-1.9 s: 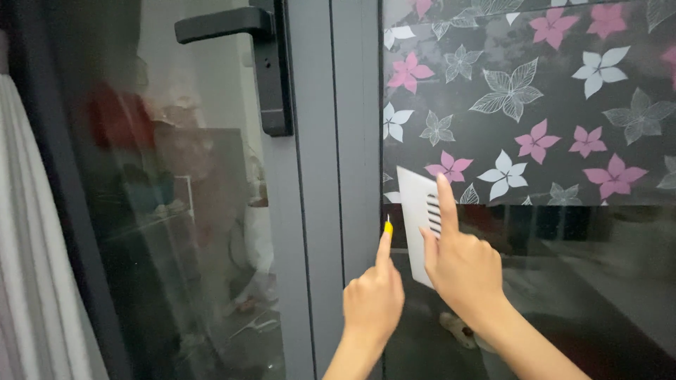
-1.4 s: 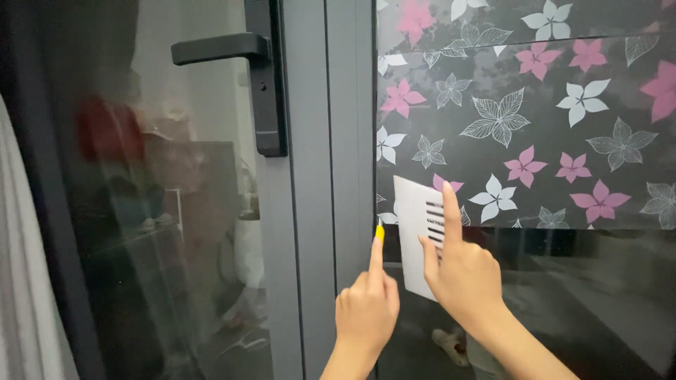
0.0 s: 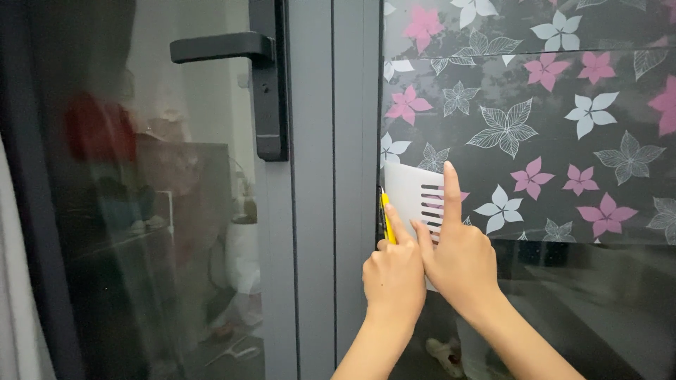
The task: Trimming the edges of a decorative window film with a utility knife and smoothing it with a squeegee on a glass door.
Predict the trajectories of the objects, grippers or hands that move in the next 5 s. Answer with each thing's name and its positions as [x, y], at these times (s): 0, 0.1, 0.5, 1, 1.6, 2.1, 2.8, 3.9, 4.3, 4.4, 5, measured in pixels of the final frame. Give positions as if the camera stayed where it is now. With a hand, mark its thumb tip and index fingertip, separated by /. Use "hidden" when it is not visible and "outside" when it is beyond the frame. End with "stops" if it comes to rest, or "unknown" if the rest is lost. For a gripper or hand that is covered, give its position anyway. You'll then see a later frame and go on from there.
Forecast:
white slotted plastic squeegee card: [418, 214] [419, 214] [416, 215] [411, 220] [409, 231] [436, 276] [373, 346] [288, 303] [321, 244] [332, 236] [354, 244]
yellow utility knife: [388, 222] [388, 220] [389, 227] [386, 248] [384, 269] [351, 303] [324, 303] [412, 287] [396, 287] [394, 284] [395, 279]
left hand: [408, 247]/[387, 210] [411, 250]/[396, 215] [400, 264]/[406, 224] [399, 283]/[385, 239] [394, 309]/[384, 260] [362, 311]/[350, 283] [340, 304]/[340, 319] [262, 252]/[278, 253] [291, 188]/[314, 189] [298, 179]/[324, 188] [323, 185]/[337, 214]
right hand: [419, 224]/[450, 167] [419, 223]/[451, 167] [418, 225]/[452, 168] [413, 227]/[441, 171] [413, 236]/[437, 182] [433, 276]/[487, 214] [381, 329]/[408, 281] [403, 252]/[393, 271] [396, 251]/[381, 269] [394, 251]/[380, 269] [400, 246]/[380, 261]

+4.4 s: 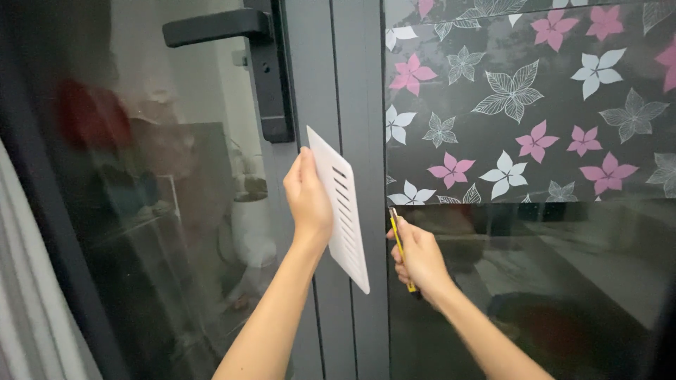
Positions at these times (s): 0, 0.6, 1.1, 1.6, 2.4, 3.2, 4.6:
white slotted plastic squeegee card: [341, 211] [364, 218] [360, 224] [362, 225] [364, 228] [361, 231] [353, 265]
yellow utility knife: [402, 251] [403, 247] [407, 241] [416, 240] [411, 224] [409, 225] [418, 209]
left hand: [304, 158]/[330, 165] [329, 162]/[345, 189] [328, 167]/[343, 196] [329, 167]/[342, 199] [331, 169]/[343, 201] [334, 169]/[342, 200] [368, 200]/[371, 188]
right hand: [402, 221]/[388, 238] [407, 215]/[389, 231] [411, 208]/[391, 218] [392, 217]/[390, 212] [387, 206]/[390, 203] [390, 207]/[388, 206] [395, 195]/[392, 193]

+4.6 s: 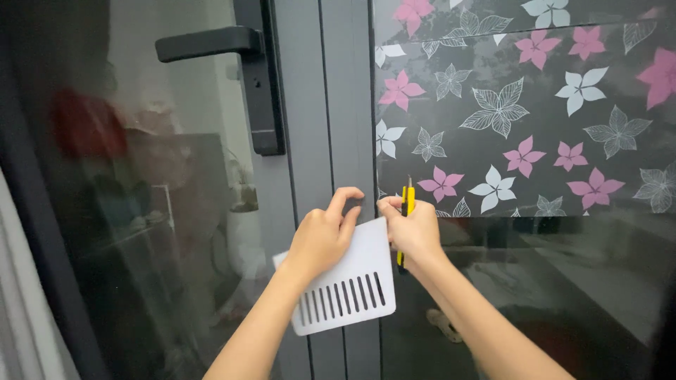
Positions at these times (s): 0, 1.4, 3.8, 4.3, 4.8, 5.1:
white slotted plastic squeegee card: [340, 278] [335, 220] hidden hidden outside outside
yellow utility knife: [407, 222] [404, 152] hidden hidden outside outside
left hand: [356, 213]/[359, 200] [356, 163]/[366, 159] unknown
right hand: [384, 207]/[382, 205] [383, 175]/[404, 167] unknown

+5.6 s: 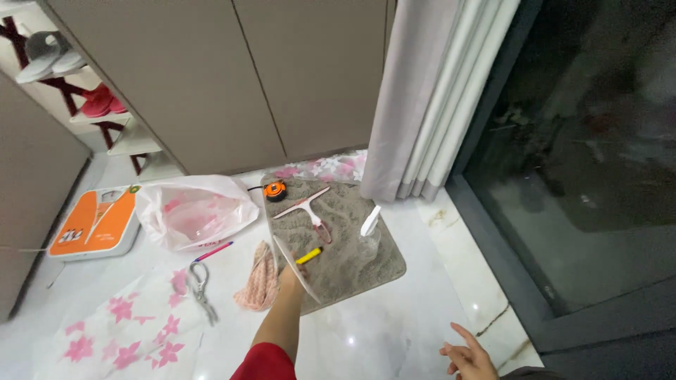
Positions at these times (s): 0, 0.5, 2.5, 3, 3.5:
white slotted plastic squeegee card: [297, 269] [311, 242] hidden hidden hidden
yellow utility knife: [308, 256] [319, 245] hidden hidden hidden
left hand: [289, 245]/[292, 243] [294, 220]/[300, 224] unknown

